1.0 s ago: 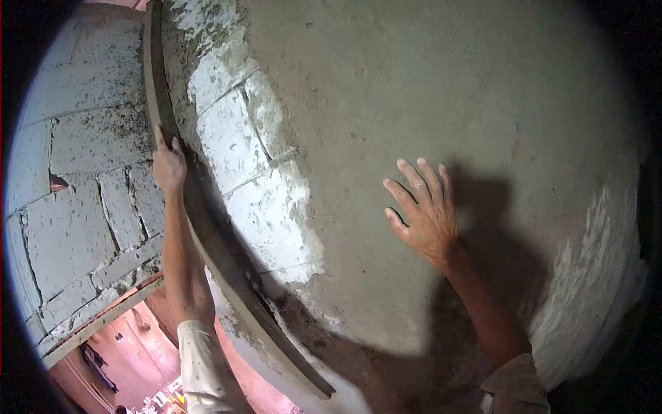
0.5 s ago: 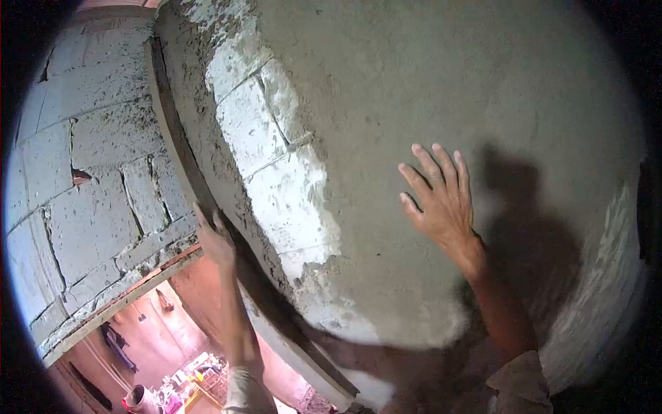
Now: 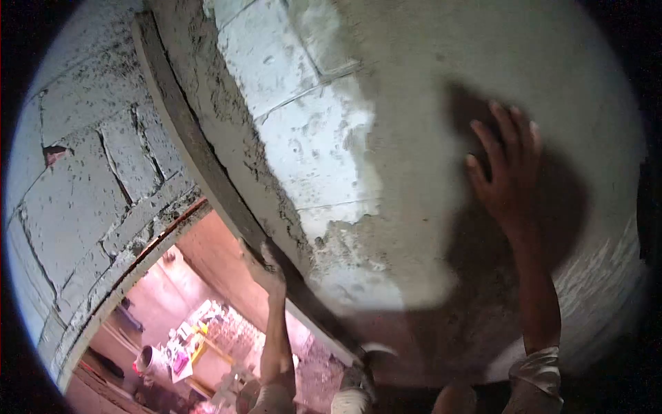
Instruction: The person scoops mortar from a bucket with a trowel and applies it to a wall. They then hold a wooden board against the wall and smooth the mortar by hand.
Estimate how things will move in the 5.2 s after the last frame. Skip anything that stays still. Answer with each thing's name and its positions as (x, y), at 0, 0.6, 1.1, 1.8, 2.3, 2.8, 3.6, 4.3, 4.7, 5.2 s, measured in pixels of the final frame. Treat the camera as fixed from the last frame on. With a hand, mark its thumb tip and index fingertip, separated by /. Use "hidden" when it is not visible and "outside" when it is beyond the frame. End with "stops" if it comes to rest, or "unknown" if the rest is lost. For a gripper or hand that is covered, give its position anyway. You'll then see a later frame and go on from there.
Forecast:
long wooden board: (230, 212) (104, 102) (153, 78) (374, 348) (411, 276) (439, 274) (480, 266) (453, 186) (405, 74) outside
left hand: (263, 244)/(240, 238) (111, 155)/(93, 167) outside/(103, 44) (589, 98)/(389, 145) (472, 194)/(439, 202) (483, 216)/(458, 231) (484, 214)/(475, 225) (443, 51)/(434, 77) outside outside
right hand: (474, 155)/(478, 121) (429, 304)/(442, 289) (509, 358)/(459, 367) unknown

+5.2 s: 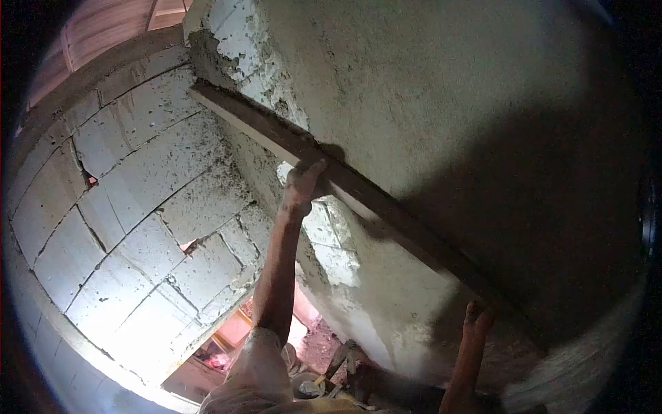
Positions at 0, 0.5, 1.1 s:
long wooden board: (360, 194) (344, 139) (419, 309)
left hand: (324, 158)/(321, 158) (276, 84)/(279, 84) (324, 151)/(330, 136)
right hand: (497, 296)/(490, 291) (486, 252)/(474, 249) (465, 340)/(456, 338)

